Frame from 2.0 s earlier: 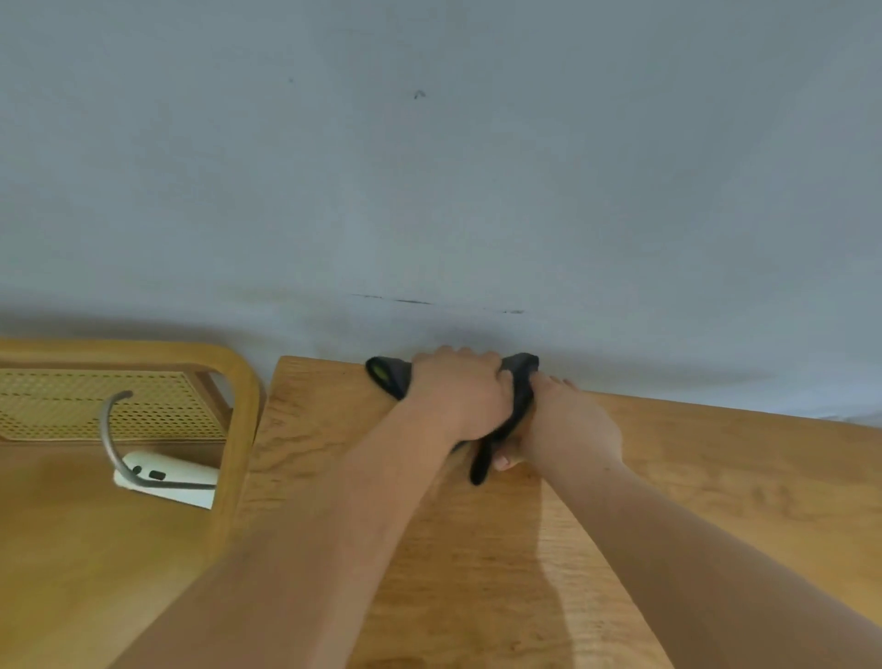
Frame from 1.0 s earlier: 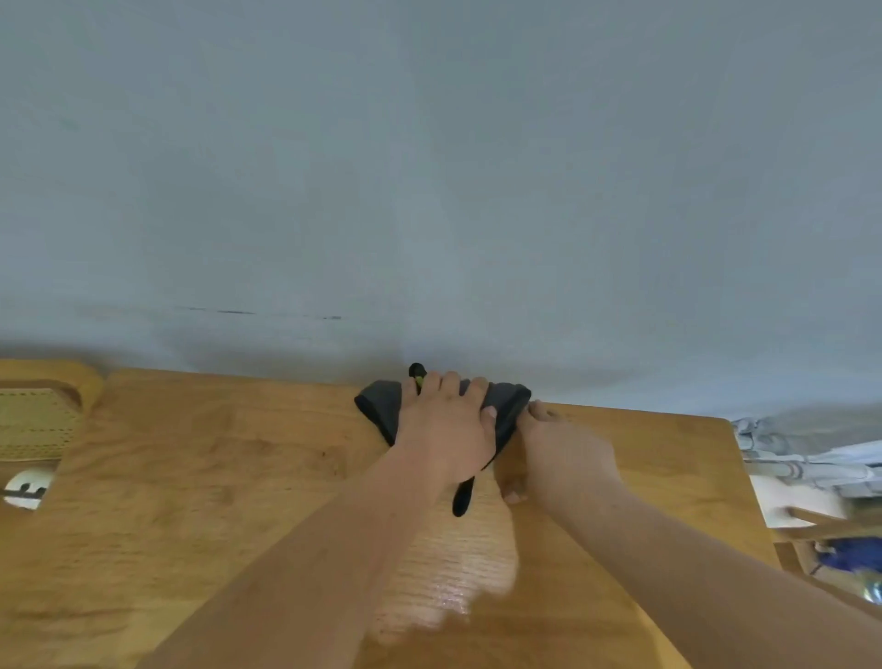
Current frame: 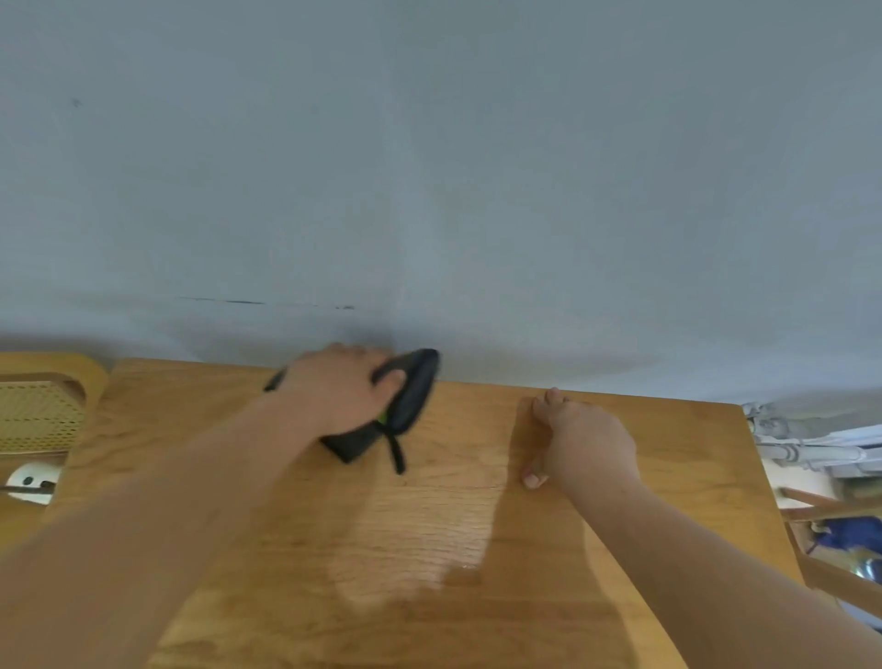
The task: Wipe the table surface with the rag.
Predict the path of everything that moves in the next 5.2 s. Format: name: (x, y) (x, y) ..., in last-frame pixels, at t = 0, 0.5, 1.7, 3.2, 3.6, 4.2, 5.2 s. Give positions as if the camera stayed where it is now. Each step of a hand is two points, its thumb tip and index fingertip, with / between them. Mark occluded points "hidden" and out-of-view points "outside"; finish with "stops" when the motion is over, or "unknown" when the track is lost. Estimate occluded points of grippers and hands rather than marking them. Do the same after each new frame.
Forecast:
dark gray rag: (375, 403) (477, 400) (675, 412) (860, 667) (766, 544) (733, 416) (767, 527)
left hand: (401, 368)/(390, 362) (524, 398)/(512, 373) (724, 415)/(696, 392) outside (741, 586)/(721, 473) (724, 581)/(711, 471) outside/(744, 602)
right hand: (530, 484)/(541, 390) (536, 486)/(538, 409) (702, 518)/(729, 436) outside/(859, 635) (776, 545)/(783, 567) (742, 424)/(747, 422) (782, 532)/(771, 545)

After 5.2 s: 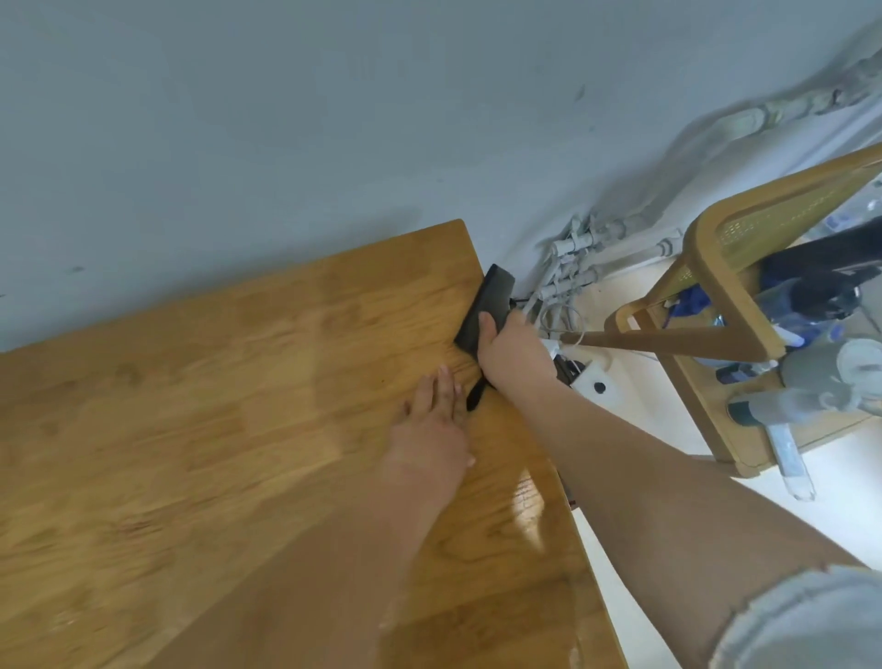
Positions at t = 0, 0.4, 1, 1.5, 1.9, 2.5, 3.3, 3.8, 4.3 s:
dark gray rag: (488, 314) (556, 498) (589, 586) (552, 488) (610, 638) outside outside outside outside
left hand: (467, 449)/(453, 376) (477, 470)/(469, 398) outside/(521, 586) outside/(526, 594) outside/(510, 645) outside outside outside outside
right hand: (487, 313)/(506, 328) (556, 508)/(564, 520) (592, 596)/(604, 602) (556, 493)/(565, 494) (616, 649)/(617, 654) outside outside outside outside

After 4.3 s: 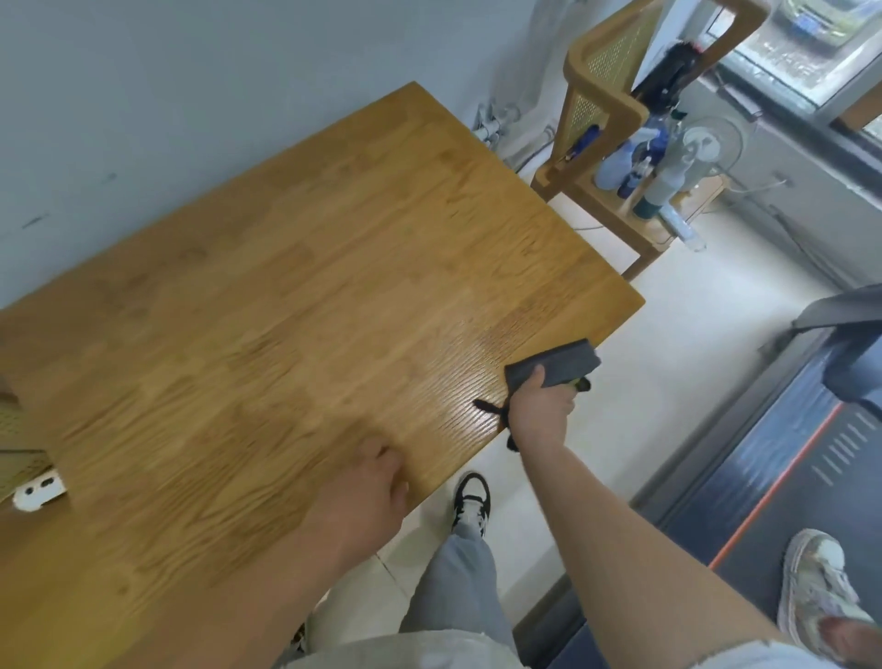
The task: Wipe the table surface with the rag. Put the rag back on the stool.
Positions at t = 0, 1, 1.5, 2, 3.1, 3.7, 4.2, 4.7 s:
dark gray rag: (550, 372) (353, 547) outside (108, 567) outside outside outside outside
left hand: (403, 474)/(401, 455) outside/(176, 650) outside outside outside outside outside outside
right hand: (542, 368)/(557, 390) (337, 545)/(359, 559) outside (93, 615)/(99, 567) outside outside outside outside

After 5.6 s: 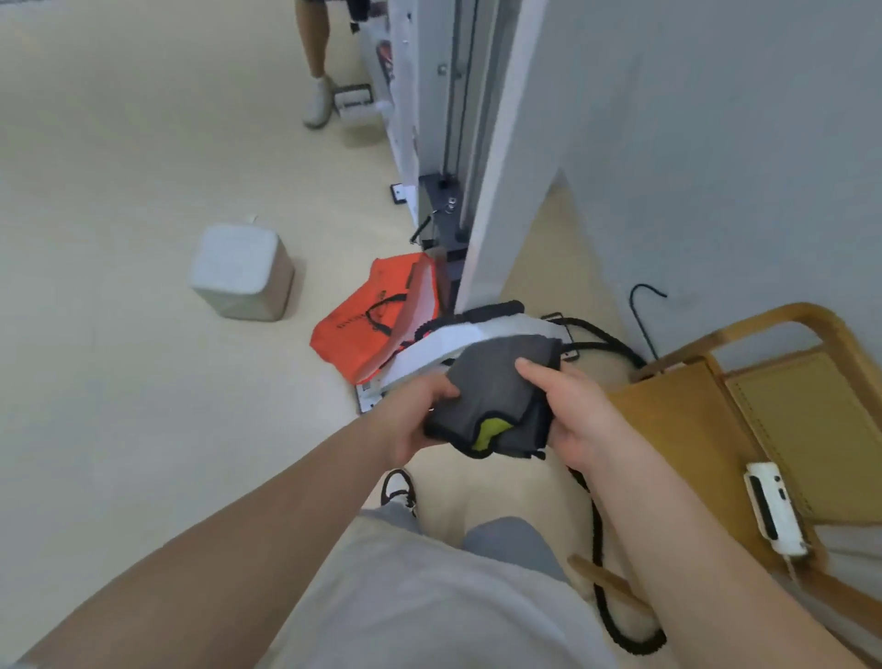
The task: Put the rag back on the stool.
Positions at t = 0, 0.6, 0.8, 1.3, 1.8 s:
dark gray rag: (496, 395) (296, 315) (224, 315) (13, 253) (150, 249)
left hand: (455, 395)/(467, 381) (268, 345)/(280, 339) (198, 347)/(209, 339) outside/(4, 267) (134, 264)/(132, 246)
right hand: (517, 364)/(514, 357) (289, 278)/(286, 281) (211, 281)/(212, 285) (19, 235)/(22, 234) (163, 241)/(160, 238)

